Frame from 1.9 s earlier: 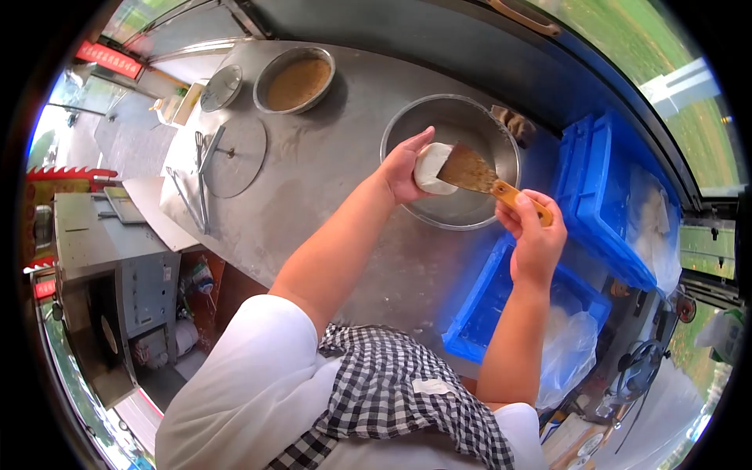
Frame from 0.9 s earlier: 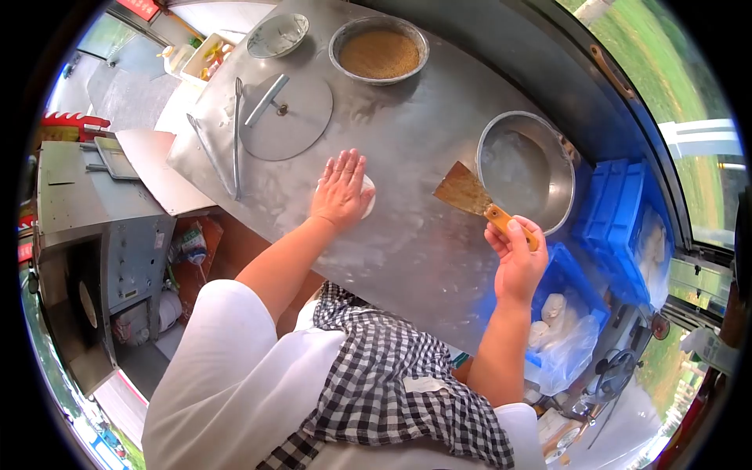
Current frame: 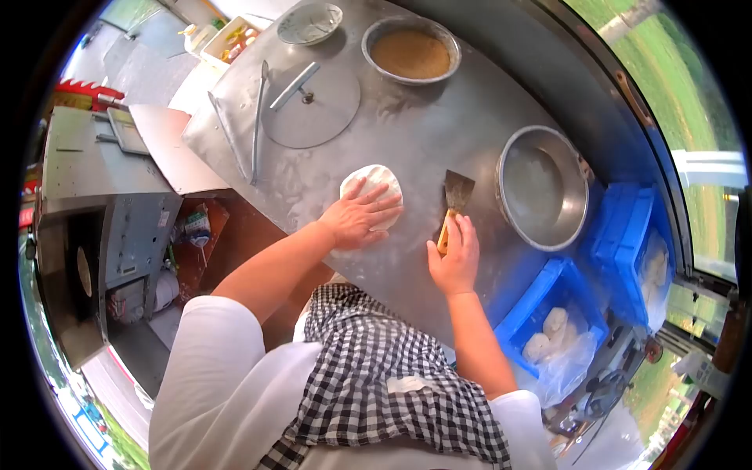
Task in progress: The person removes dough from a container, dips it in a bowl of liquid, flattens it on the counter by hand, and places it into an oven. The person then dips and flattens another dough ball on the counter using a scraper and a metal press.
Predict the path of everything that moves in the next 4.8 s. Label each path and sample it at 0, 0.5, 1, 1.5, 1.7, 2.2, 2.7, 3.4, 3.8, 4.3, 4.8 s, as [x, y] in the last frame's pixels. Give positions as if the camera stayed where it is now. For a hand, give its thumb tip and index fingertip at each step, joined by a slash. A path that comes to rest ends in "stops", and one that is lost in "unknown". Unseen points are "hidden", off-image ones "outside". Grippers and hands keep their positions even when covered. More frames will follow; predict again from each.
left hand: [383, 225]/[397, 198] [326, 189]/[320, 160] [315, 194]/[315, 172] [315, 190]/[317, 167] [316, 191]/[318, 168] [316, 190]/[318, 168] [315, 189]/[317, 168] [313, 187]/[315, 168] [380, 186]/[383, 154] [387, 211]/[397, 178] [390, 231]/[408, 206]
right hand: [434, 238]/[448, 214] [357, 203]/[366, 167] [328, 204]/[336, 169] [364, 168]/[348, 177] [373, 139]/[359, 146] [435, 37]/[424, 40] [373, 141]/[358, 150] [381, 160]/[362, 165] [420, 177]/[399, 181] [452, 198]/[434, 198] [445, 191]/[428, 192]

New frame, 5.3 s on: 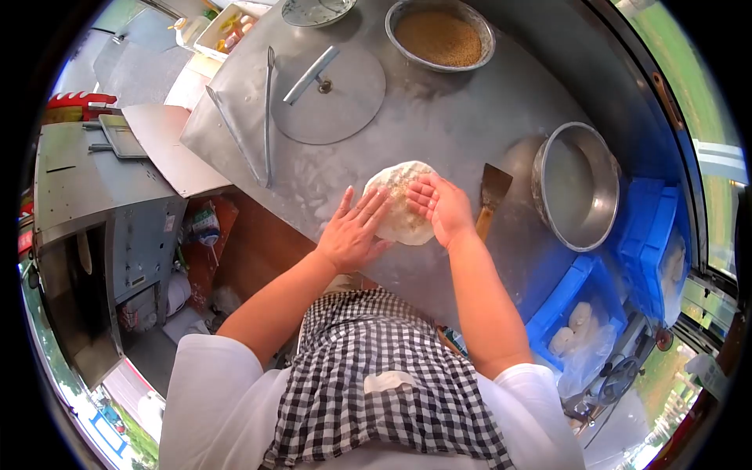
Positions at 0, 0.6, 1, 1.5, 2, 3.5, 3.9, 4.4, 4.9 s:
left hand: [387, 235]/[390, 193] [344, 206]/[344, 171] [390, 225]/[386, 184] [406, 266]/[420, 226] [431, 255]/[452, 216] [390, 248]/[393, 205] [404, 201]/[407, 161] [394, 230]/[400, 191] [392, 274]/[408, 234]
right hand: [428, 178]/[417, 178] [361, 204]/[376, 164] [397, 219]/[414, 181] [444, 222]/[465, 193] [470, 213]/[485, 191] [401, 200]/[418, 168] [413, 194]/[427, 167] [431, 191]/[422, 179] [431, 197]/[412, 198]

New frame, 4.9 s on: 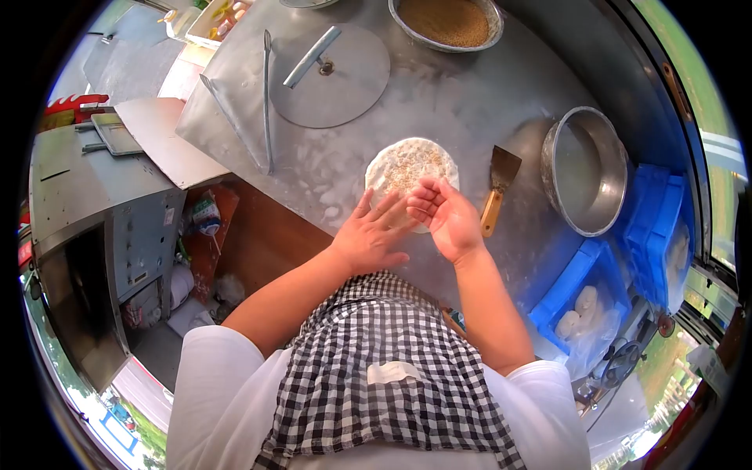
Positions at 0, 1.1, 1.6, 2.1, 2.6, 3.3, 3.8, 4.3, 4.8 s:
wooden-handled scraper: [497, 189] [497, 189] [497, 189] [503, 187] [509, 192] [509, 156] [461, 80] [429, 83] [491, 121]
left hand: [402, 259]/[417, 218] [395, 261]/[411, 224] [385, 234]/[390, 193] [363, 186]/[354, 147] [355, 191]/[345, 159] [342, 186]/[335, 161] stops
right hand: [441, 181]/[422, 182] [442, 185]/[423, 186] [447, 184]/[434, 185] [496, 200]/[513, 186] [548, 176]/[559, 165] [523, 172]/[530, 167] [468, 95]/[467, 76] [442, 96]/[438, 78] [499, 132]/[501, 115]

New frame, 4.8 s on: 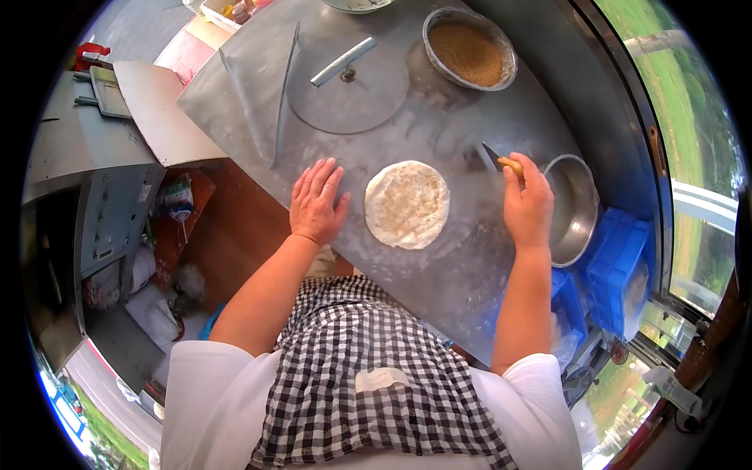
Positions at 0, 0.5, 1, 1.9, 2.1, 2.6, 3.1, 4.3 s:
wooden-handled scraper: [502, 161] [509, 195] [502, 219] [505, 243] stops
round metal press with handle: [348, 78] [348, 78] [348, 78] [348, 77] [376, 80] [418, 213] [412, 211] [407, 209]
left hand: [344, 195]/[340, 168] [344, 195]/[341, 168] [344, 195]/[342, 169] [352, 62]/[338, 56] [379, 78]/[365, 73] [416, 225]/[416, 210] [415, 185]/[419, 171] unknown
right hand: [504, 171]/[508, 157] [512, 202]/[521, 191] [523, 229]/[529, 220] [507, 264]/[522, 259] [505, 265]/[518, 259] [489, 252]/[501, 243] [447, 217]/[460, 195] [425, 202]/[443, 174]

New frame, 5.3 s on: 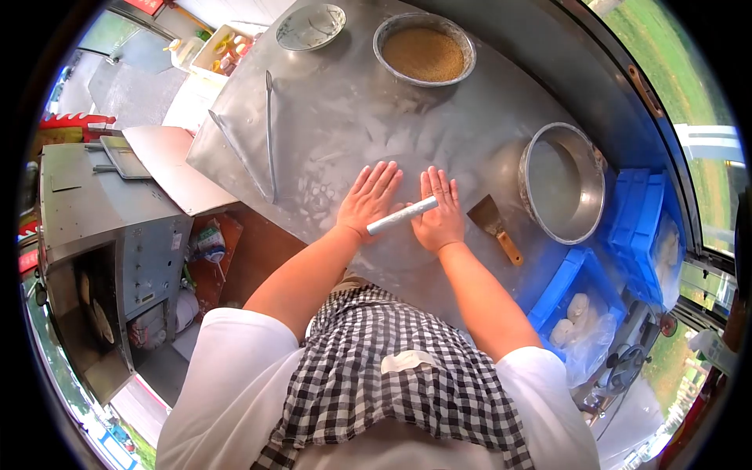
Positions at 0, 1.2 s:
left hand: [398, 204]/[397, 171] [404, 220]/[397, 175]

